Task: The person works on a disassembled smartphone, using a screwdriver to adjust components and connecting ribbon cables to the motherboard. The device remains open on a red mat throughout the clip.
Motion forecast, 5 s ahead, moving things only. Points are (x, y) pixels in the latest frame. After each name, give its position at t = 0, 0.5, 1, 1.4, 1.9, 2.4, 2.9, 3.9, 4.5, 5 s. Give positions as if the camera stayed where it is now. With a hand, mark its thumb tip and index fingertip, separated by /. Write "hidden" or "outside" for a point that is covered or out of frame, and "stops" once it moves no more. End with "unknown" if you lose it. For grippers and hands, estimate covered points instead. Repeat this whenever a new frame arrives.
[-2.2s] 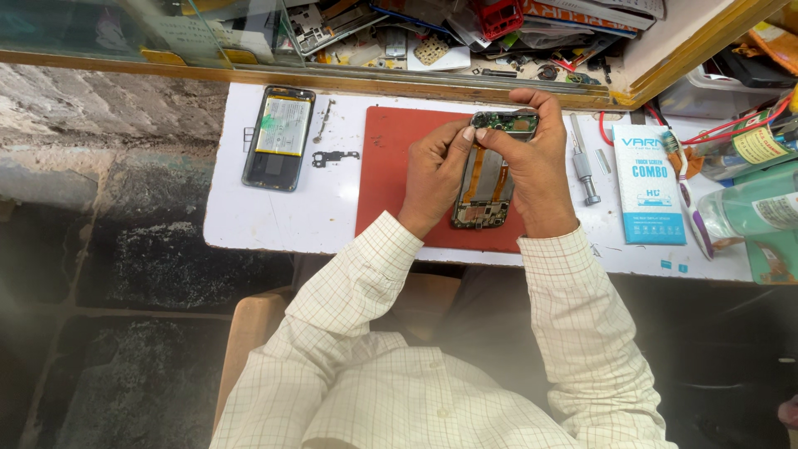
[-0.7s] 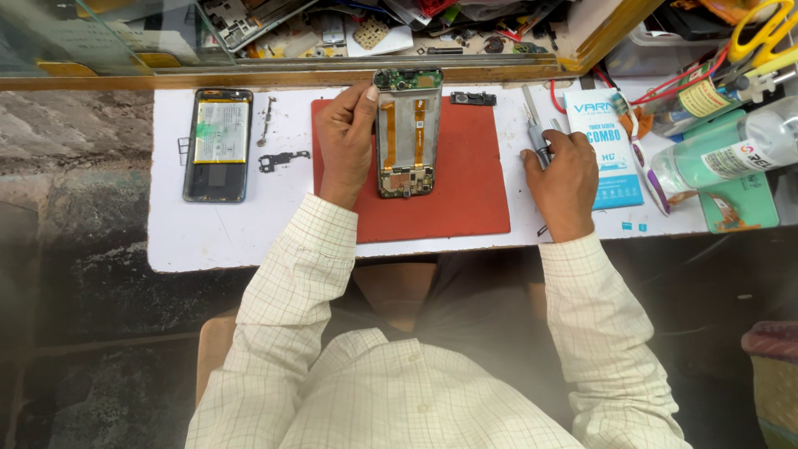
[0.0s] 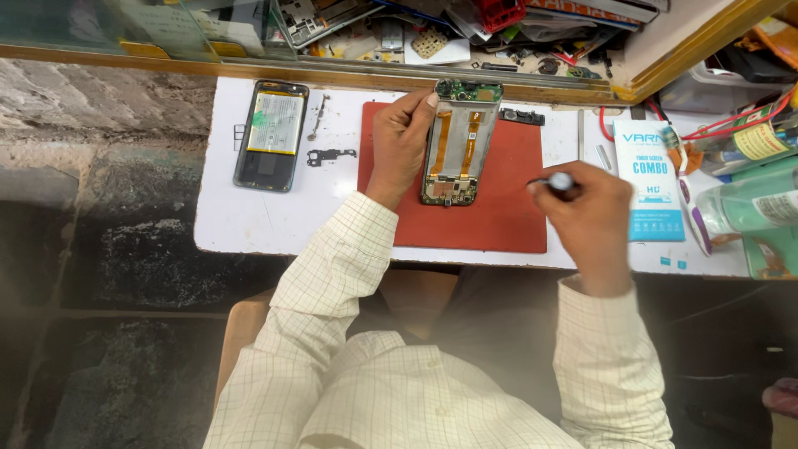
gray precision screwdriver: (556, 183) (554, 156) (562, 163) (545, 165) stops
metal tweezers: (580, 135) (580, 135) (580, 135) (580, 135) (619, 116) (507, 123) (498, 119) (497, 119) (515, 112) (521, 78)
right hand: (535, 181)/(546, 174) (578, 159)/(550, 140) (575, 181)/(570, 166) (583, 170)/(591, 158) (600, 146)/(599, 140) (474, 115)/(488, 107) (470, 112)/(475, 106) (469, 113)/(473, 107) (497, 101)/(494, 99) (521, 106)/(546, 58)

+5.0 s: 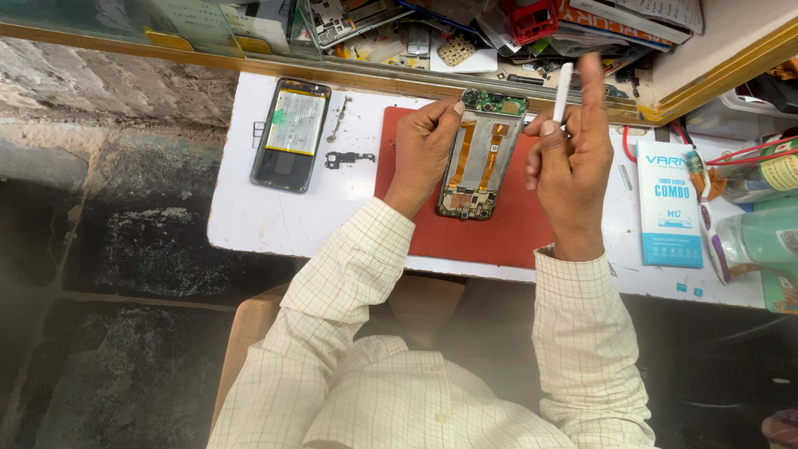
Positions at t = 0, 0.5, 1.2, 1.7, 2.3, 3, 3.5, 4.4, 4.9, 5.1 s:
metal tweezers: (561, 100) (554, 77) (544, 126) (533, 128) (533, 127) (529, 136) (545, 140) (580, 176) (599, 153) (620, 159)
left hand: (458, 107)/(473, 106) (459, 109)/(473, 105) (458, 107)/(472, 105) (457, 107)/(473, 106) (457, 107)/(473, 104) (457, 110)/(473, 104) (456, 110)/(471, 103) (454, 106)/(462, 116) (444, 106)/(458, 112) (434, 105)/(452, 109)
right hand: (548, 122)/(575, 75) (543, 98)/(525, 103) (503, 109)/(511, 111) (496, 111)/(501, 107) (494, 112)/(499, 109) (489, 113)/(494, 116) (503, 116)/(510, 118) (546, 150)/(550, 152) (577, 164)/(594, 178) (599, 179)/(621, 178)

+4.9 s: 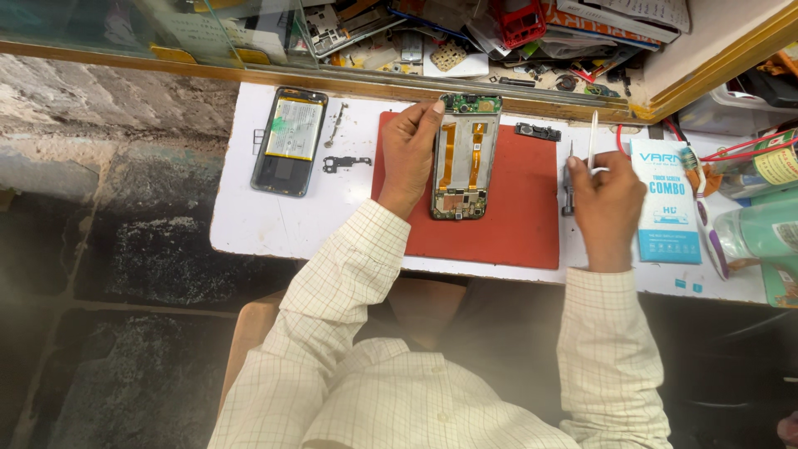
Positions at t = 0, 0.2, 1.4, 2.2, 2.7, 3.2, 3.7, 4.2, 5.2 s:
open smartphone with exposed circuit boards: (466, 156) (463, 156) (465, 155) (465, 158) (467, 159) (467, 161) (478, 176) (479, 173) (483, 171)
metal tweezers: (592, 147) (615, 154) (607, 174) stops
left hand: (438, 107)/(452, 112) (428, 105)/(447, 110) (433, 107)/(450, 107) (448, 114)/(457, 108) (447, 112)/(454, 116) (429, 127)/(438, 121) (428, 152)/(436, 148) (438, 151)/(445, 147) (446, 155)/(443, 141)
right hand: (573, 160)/(590, 173) (596, 175)/(618, 173) (585, 164)/(598, 162) (464, 114)/(472, 113) (463, 134)/(472, 122) (463, 153)/(474, 124) (448, 169)/(471, 146) (451, 161)/(486, 139) (448, 159)/(489, 145)

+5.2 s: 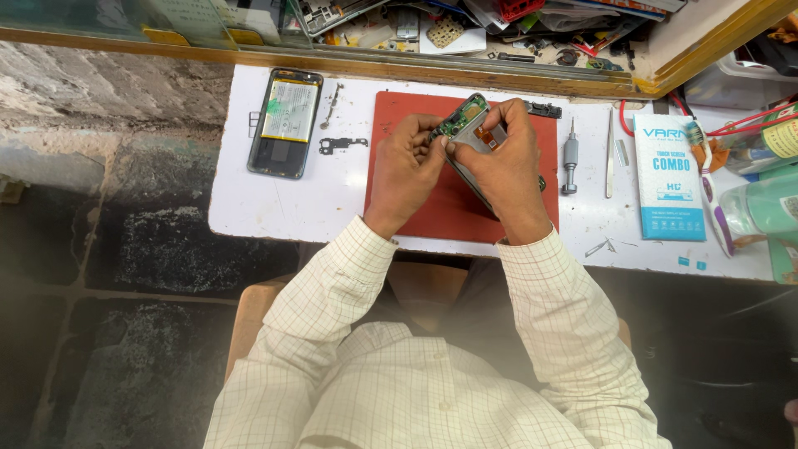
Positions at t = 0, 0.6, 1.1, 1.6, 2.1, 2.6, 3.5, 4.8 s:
open smartphone with exposed circuit boards: (484, 155) (494, 152) (495, 151) (495, 150) (500, 150) stops
left hand: (445, 139)/(442, 125) (469, 136)/(471, 122) (481, 118)/(486, 111) (476, 114)/(487, 115) (486, 114)/(496, 99) (489, 111)/(502, 103) (491, 109)/(499, 106) (492, 109)/(489, 132)
right hand: (447, 143)/(490, 128) (474, 130)/(515, 121) (492, 112)/(527, 104) (490, 110)/(528, 102) (498, 122)/(508, 114) (498, 117)/(502, 111) (502, 107)/(536, 100) (503, 110)/(532, 108)

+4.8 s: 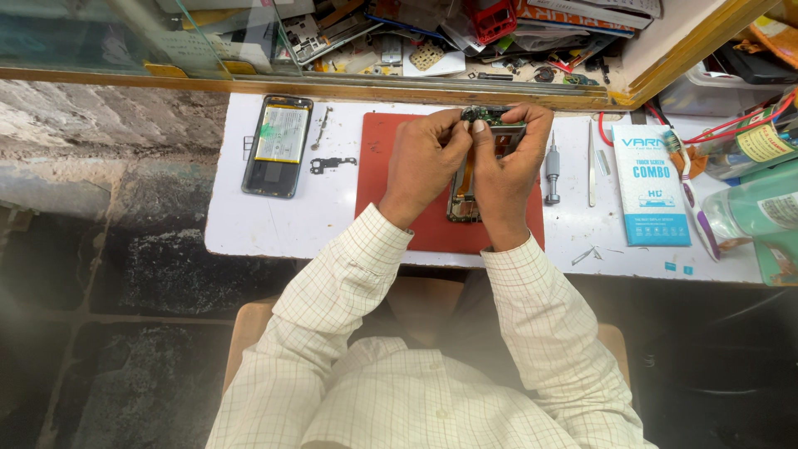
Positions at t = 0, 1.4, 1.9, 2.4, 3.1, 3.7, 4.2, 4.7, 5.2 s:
open smartphone with exposed circuit boards: (480, 163) (473, 160) (466, 176) (451, 181) (456, 187) (451, 186) stops
left hand: (467, 122)/(466, 144) (456, 121)/(467, 113) (415, 155)/(423, 162) (407, 179)/(403, 177) (422, 200)/(404, 202) (419, 187)/(411, 203) (390, 190)/(389, 188) (386, 217)/(393, 196) (388, 217)/(396, 193)
right hand: (478, 122)/(505, 119) (478, 125)/(505, 113) (445, 150)/(442, 110) (441, 158)/(440, 143) (443, 198)/(443, 192) (424, 213)/(432, 196) (426, 202)/(421, 194) (427, 200)/(422, 200) (427, 206)/(421, 203)

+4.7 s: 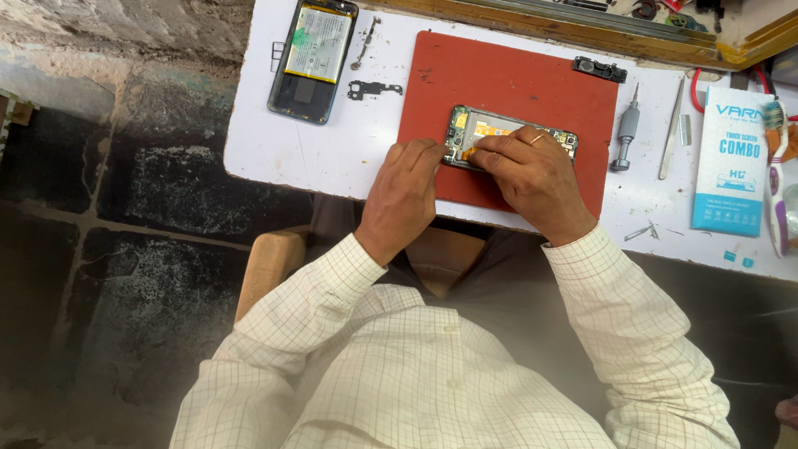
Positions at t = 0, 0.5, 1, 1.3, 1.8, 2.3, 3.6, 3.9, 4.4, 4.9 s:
left hand: (430, 172)/(443, 149) (432, 172)/(446, 145) (433, 176)/(452, 154) (434, 177)/(454, 156) (439, 185)/(452, 153) (435, 191)/(451, 155) (432, 190)/(447, 156) (436, 188)/(456, 156) (438, 192)/(452, 155) (447, 201)/(452, 155)

